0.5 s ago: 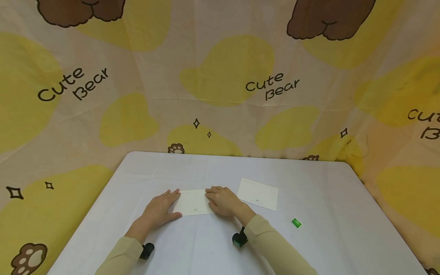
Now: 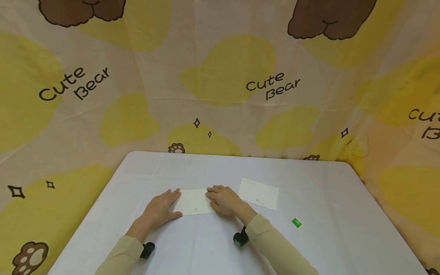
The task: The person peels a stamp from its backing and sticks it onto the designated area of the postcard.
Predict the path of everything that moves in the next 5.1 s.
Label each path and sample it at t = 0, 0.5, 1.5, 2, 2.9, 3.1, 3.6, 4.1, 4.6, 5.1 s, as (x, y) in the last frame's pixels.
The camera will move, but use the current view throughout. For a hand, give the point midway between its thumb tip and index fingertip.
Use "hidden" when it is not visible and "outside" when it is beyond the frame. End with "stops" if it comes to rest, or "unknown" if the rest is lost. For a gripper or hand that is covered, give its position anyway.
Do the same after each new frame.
right hand: (206, 198) (208, 199) (210, 199) (210, 199) (211, 198) (213, 198) (221, 199) (238, 195) (259, 198) (280, 206)

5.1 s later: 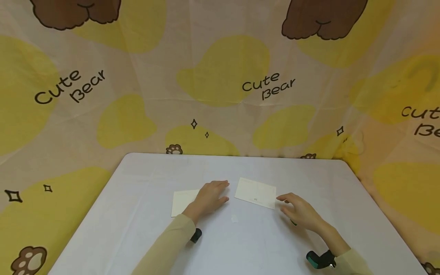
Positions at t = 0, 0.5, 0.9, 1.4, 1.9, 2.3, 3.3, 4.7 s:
green postage stamp: (294, 222) (294, 222) (294, 222) (294, 222) (294, 222) (294, 222) (295, 220) (259, 203)
left hand: (226, 192) (235, 191) (238, 191) stops
right hand: (277, 205) (291, 214) (293, 219) (292, 221) (291, 222) (292, 223) (295, 219) (259, 203)

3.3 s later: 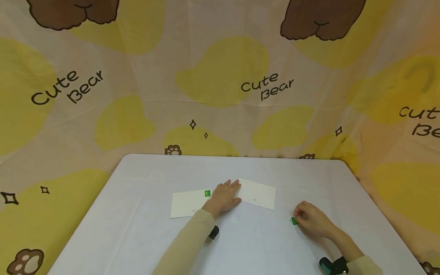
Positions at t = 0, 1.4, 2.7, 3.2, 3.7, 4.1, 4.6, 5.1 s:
green postage stamp: (294, 221) (258, 204) (237, 198) (233, 195) stops
left hand: (238, 192) (245, 202) (231, 200) (227, 197) (225, 195) stops
right hand: (294, 220) (258, 203) (236, 197) stops

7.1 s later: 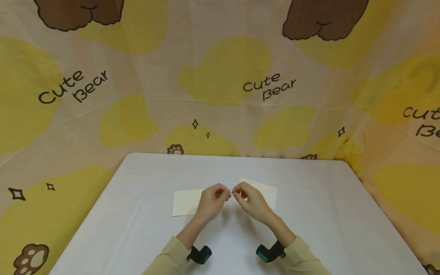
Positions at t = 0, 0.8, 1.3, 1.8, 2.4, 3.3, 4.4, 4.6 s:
white stamp backing paper: hidden hidden (235, 193) (235, 193) (236, 195) (237, 194) (244, 213) (245, 214)
right hand: (231, 195) (231, 195) (233, 196) (235, 195) (237, 195) (238, 195) (245, 211) (245, 213)

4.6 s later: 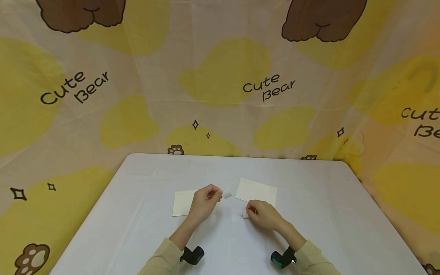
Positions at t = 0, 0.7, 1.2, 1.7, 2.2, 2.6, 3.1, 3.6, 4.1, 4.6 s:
green postage stamp: (228, 195) (227, 195) (228, 193) (228, 194) (230, 196) (231, 198) (233, 199) (234, 199) (233, 201) (234, 203)
left hand: (219, 194) (219, 194) (219, 193) (221, 193) (223, 196) (224, 197) stops
right hand: (245, 213) (247, 211) (243, 206) (237, 200) (233, 199) stops

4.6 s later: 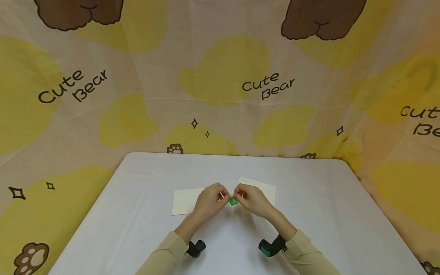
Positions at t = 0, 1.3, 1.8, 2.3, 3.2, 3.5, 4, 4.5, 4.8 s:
green postage stamp: (233, 202) (231, 192) (233, 192) (238, 192) (256, 189) (262, 189) (268, 190) (275, 188) (274, 189)
left hand: (226, 198) (223, 194) (227, 198) (231, 200) (234, 192) (238, 190) stops
right hand: (231, 198) (233, 197) (236, 192) (239, 190) (257, 188) (263, 189) (271, 189) (278, 187) (276, 186)

